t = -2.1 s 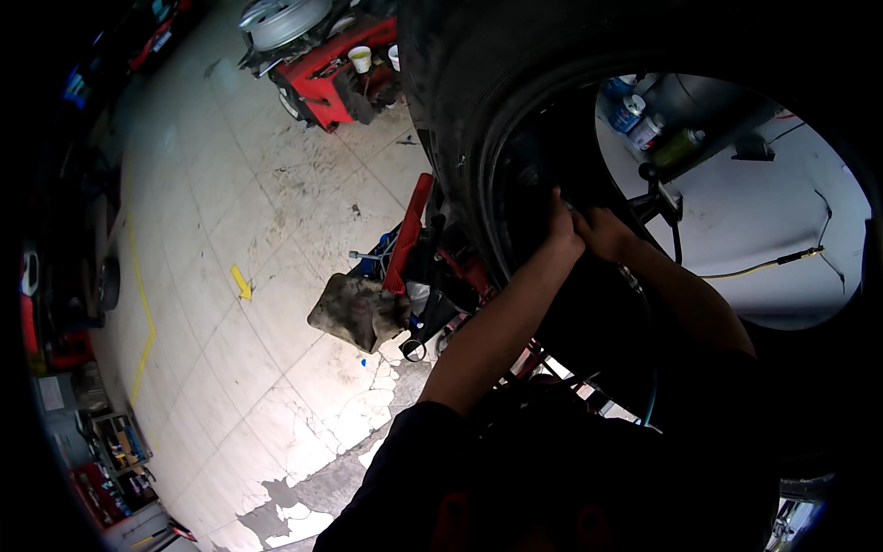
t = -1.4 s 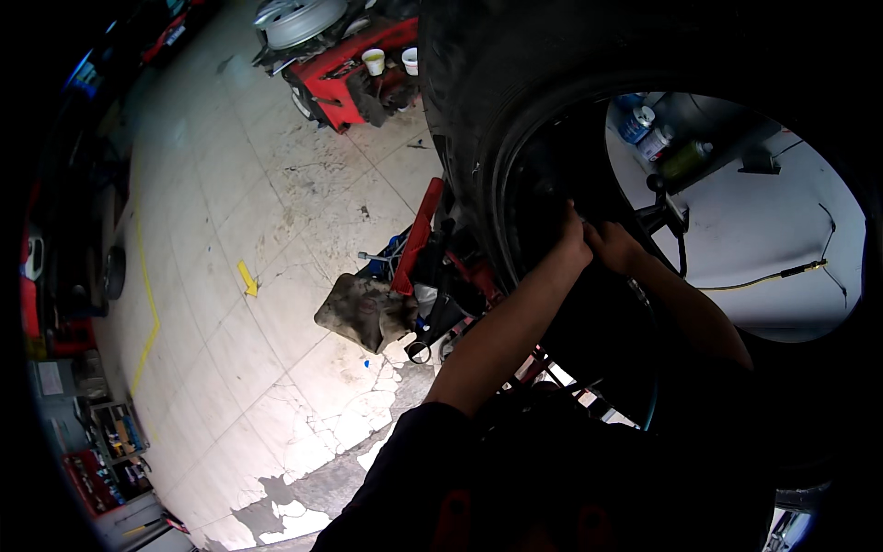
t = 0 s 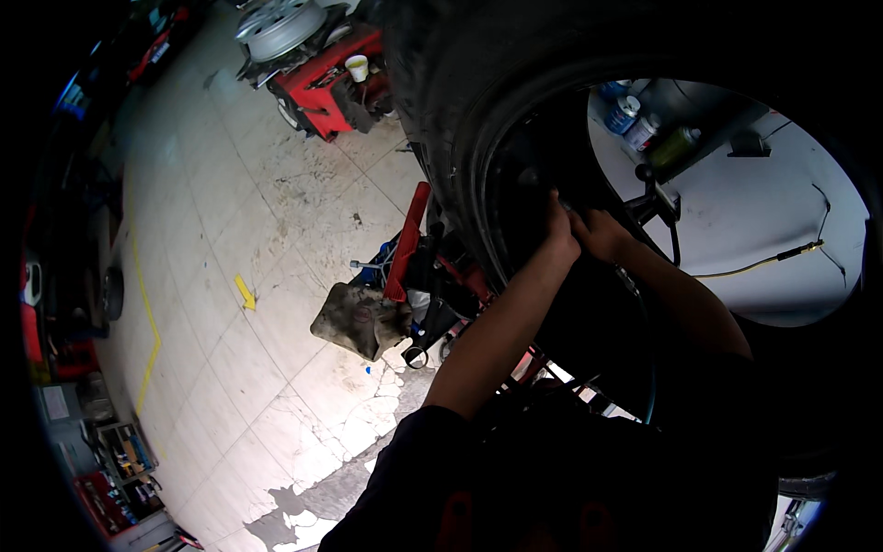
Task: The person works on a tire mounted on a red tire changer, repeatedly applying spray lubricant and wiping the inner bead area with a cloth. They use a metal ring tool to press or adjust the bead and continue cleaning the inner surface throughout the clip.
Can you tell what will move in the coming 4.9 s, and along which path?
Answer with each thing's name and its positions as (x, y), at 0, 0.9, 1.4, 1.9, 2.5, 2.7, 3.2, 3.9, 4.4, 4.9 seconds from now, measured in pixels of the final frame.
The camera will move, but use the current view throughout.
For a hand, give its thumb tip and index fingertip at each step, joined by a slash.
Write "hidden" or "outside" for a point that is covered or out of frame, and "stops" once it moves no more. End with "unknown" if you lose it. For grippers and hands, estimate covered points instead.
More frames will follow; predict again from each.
left hand: (548, 186)/(561, 193) (540, 187)/(560, 193) (531, 187)/(555, 189) (532, 193)/(550, 194) (531, 191)/(551, 193) (529, 196)/(550, 200) (532, 196)/(552, 199) (534, 185)/(554, 189) (535, 188)/(554, 194) (544, 189)/(562, 200)

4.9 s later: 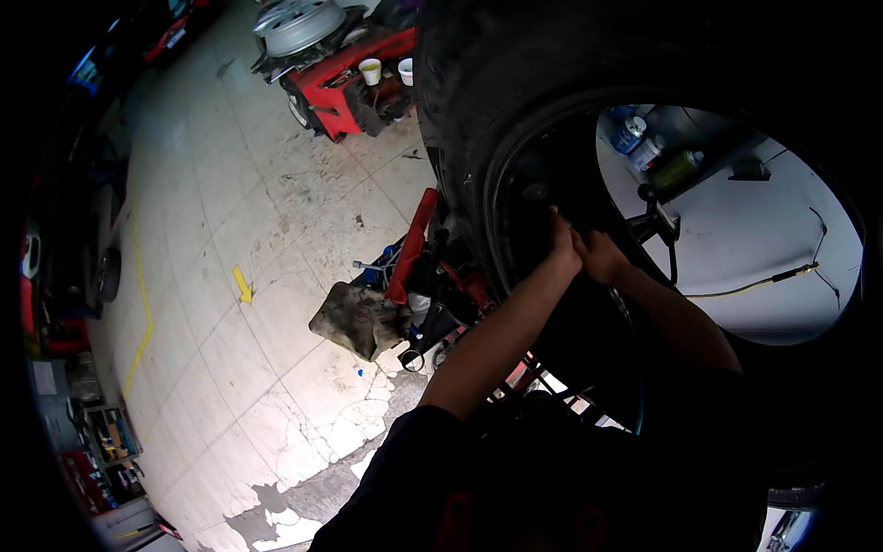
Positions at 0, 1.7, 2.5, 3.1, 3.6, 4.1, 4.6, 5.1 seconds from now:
left hand: (549, 203)/(566, 215) (532, 215)/(556, 215) (532, 210)/(557, 213) (536, 214)/(557, 211) (545, 205)/(563, 207) (546, 201)/(564, 210) (534, 208)/(555, 210) (543, 201)/(558, 214)

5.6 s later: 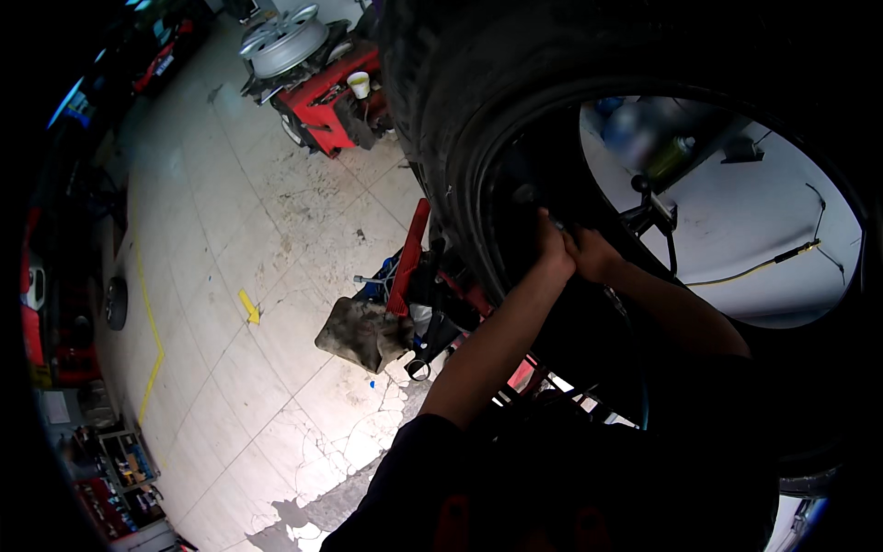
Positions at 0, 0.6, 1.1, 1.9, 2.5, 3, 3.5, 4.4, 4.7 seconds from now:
pneumatic grinder with air hose: (568, 236) (570, 244) (561, 242) (569, 228) (567, 243) (587, 301) (585, 312) stops
green spray can: (669, 157) (669, 157) (669, 157) (669, 157) (669, 157) (669, 157) (652, 157) (663, 162) (677, 117)
left hand: (537, 206)/(555, 212) (536, 211)/(555, 210) (522, 216)/(542, 216) (541, 202)/(557, 203) (536, 210)/(550, 214) (601, 326)/(618, 324) (558, 347)/(559, 321) (567, 326)/(563, 314) (559, 333)/(557, 319)
right hand: (561, 233)/(569, 234) (562, 244)/(572, 241) (556, 244)/(564, 234) (563, 229)/(571, 223) (561, 242)/(569, 234) (591, 292)/(596, 310) (646, 129)/(655, 118) (669, 150)/(684, 137) (709, 113)/(736, 122)

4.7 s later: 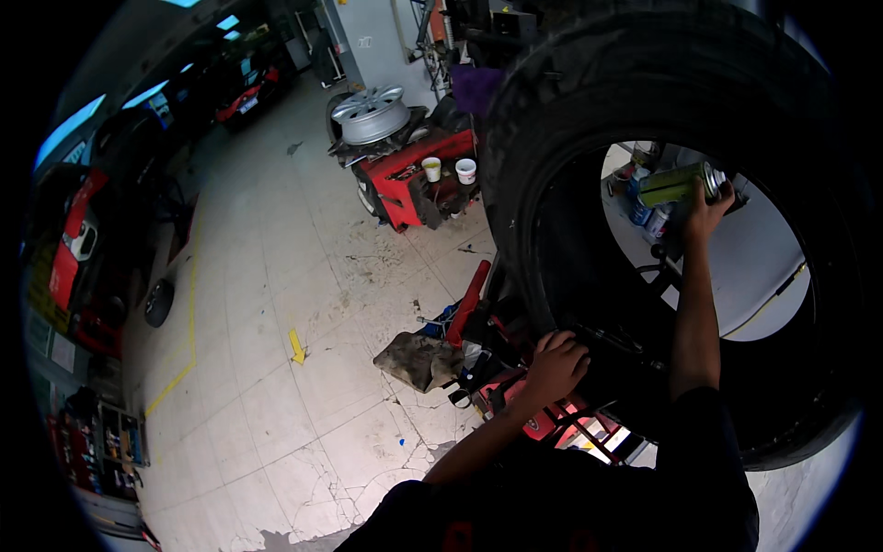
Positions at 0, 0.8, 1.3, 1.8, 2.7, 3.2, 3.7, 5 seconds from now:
green spray can: (676, 185) (619, 259) (582, 285) (590, 285) (592, 290) (604, 282) (683, 212) (683, 233)
left hand: (587, 363)/(586, 352) (580, 360)/(580, 353) (582, 360)/(583, 355) (584, 361)/(584, 356) (584, 361)/(584, 356) (582, 365)/(584, 356) (565, 386)/(570, 370) (465, 381)/(449, 390)
right hand: (699, 176)/(725, 180) (605, 221)/(617, 189) (558, 277)/(560, 239) (566, 275)/(566, 241) (570, 285)/(566, 251) (584, 278)/(573, 246) (663, 185)/(671, 157) (681, 189)/(683, 186)

